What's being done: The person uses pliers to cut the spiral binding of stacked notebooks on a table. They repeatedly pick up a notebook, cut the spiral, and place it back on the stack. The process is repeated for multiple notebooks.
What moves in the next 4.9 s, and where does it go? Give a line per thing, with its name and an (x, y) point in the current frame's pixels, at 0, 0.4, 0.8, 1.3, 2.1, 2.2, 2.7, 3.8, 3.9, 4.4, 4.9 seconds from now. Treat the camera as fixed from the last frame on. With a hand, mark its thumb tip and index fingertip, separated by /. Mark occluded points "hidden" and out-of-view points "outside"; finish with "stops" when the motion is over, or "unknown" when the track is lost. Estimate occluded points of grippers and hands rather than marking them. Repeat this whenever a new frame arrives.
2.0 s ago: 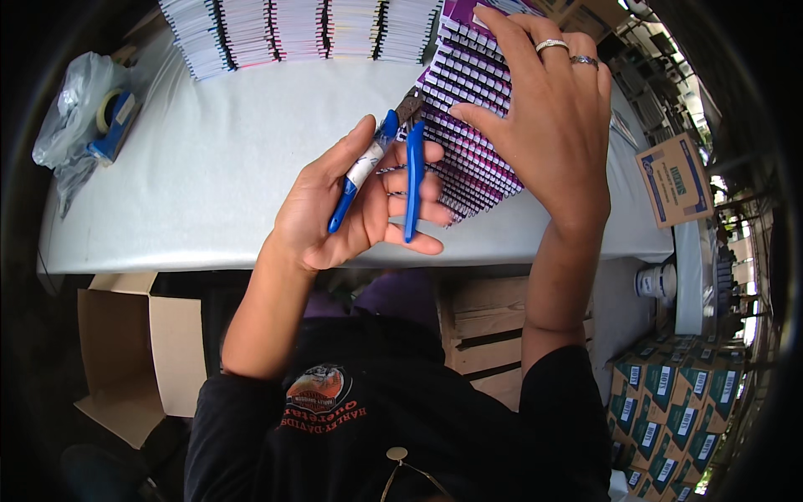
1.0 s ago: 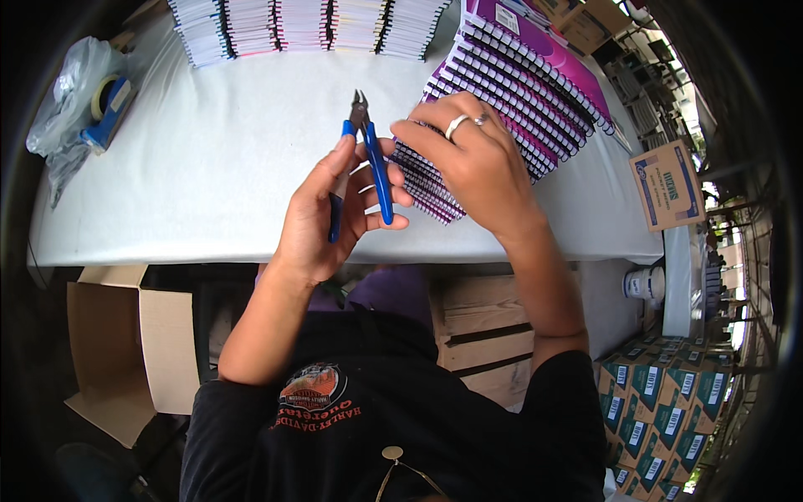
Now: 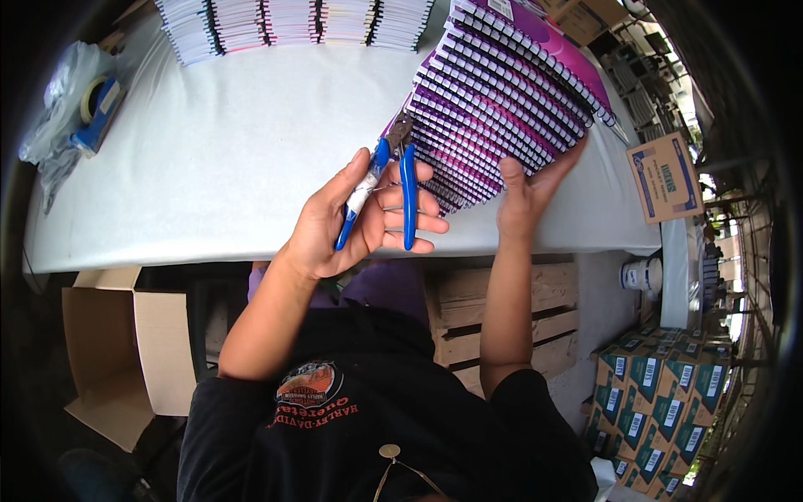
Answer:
blue-handled cutting pliers: (393, 161) (396, 176) (393, 146) (393, 134) (404, 136) (402, 133) (400, 136) (388, 157) (393, 158) (383, 166) (383, 171)
left hand: (356, 144)/(428, 170) (373, 159)/(421, 182) (398, 161)/(396, 166) (371, 120)/(434, 153) (354, 124)/(439, 153) (355, 124)/(440, 150) (355, 121)/(440, 149) (395, 173)/(378, 169) (378, 165)/(402, 176) (361, 158)/(401, 186) (363, 167)/(396, 190)
right hand: (502, 160)/(584, 132) (491, 160)/(526, 116) (490, 160)/(520, 115) (490, 160)/(519, 112) (491, 161)/(521, 112) (490, 159)/(519, 114) (490, 159)/(521, 112) (491, 160)/(517, 119) stops

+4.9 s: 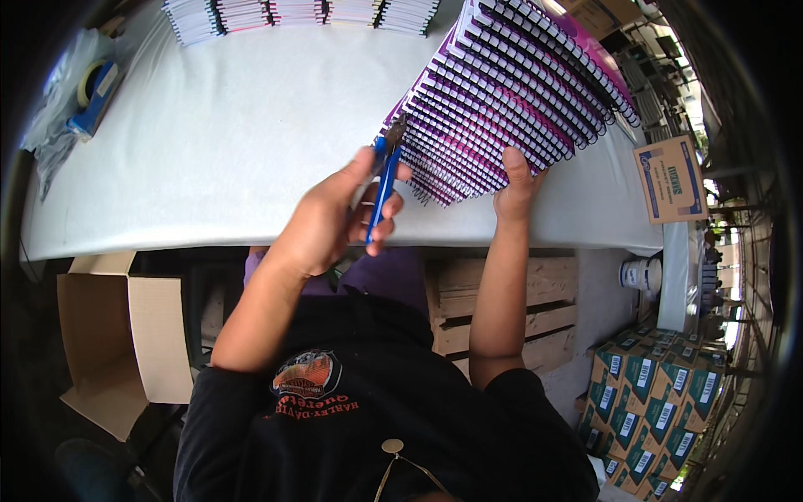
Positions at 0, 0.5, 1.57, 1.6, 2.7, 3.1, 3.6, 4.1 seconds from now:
blue-handled cutting pliers: (388, 154) (374, 163) (376, 166) (378, 166) (378, 169) (370, 169) (367, 177) (364, 178)
left hand: (367, 149)/(401, 175) (355, 155)/(410, 181) (374, 172)/(376, 173) (370, 170)/(385, 177) (384, 177)/(380, 176) (350, 157)/(404, 180) (345, 166)/(395, 188) (337, 163)/(393, 185)

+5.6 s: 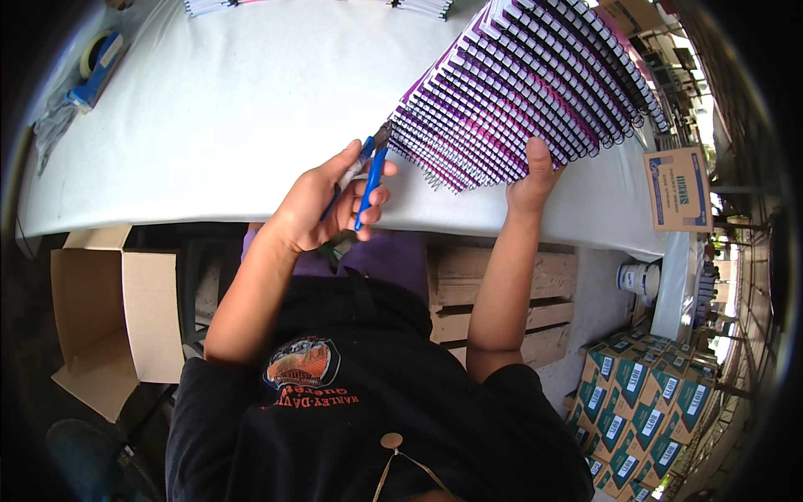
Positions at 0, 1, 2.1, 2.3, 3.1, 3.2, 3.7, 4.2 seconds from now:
left hand: (363, 144)/(397, 174) (352, 143)/(396, 176) (356, 142)/(380, 178) (352, 139)/(379, 176) (338, 141)/(378, 182) (337, 142)/(377, 183) (339, 148)/(384, 181) (356, 149)/(357, 186)
right hand: (529, 137)/(556, 104) (529, 138)/(557, 104) (523, 135)/(561, 99) (521, 134)/(560, 98) (445, 204)/(476, 189) (431, 203)/(444, 193) (411, 193)/(425, 184) (413, 190)/(424, 186)

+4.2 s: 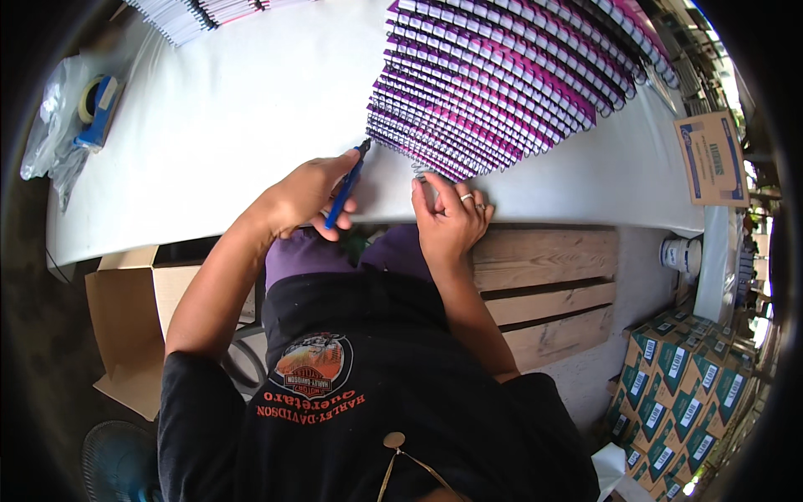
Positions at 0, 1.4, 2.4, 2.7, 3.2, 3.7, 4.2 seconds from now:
blue-handled cutting pliers: (354, 168) (209, 111) (153, 95) stops
stack of purple spiral notebooks: (496, 75) (496, 75) (496, 75) (496, 75) (496, 75) (496, 75) (431, 133)
black spiral wire offcut: (419, 173) (338, 188) hidden hidden hidden hidden hidden
left hand: (346, 152)/(357, 186) (222, 139)/(205, 111) unknown
right hand: (418, 183)/(428, 178) (348, 206)/(352, 192) (69, 185)/(64, 172) unknown

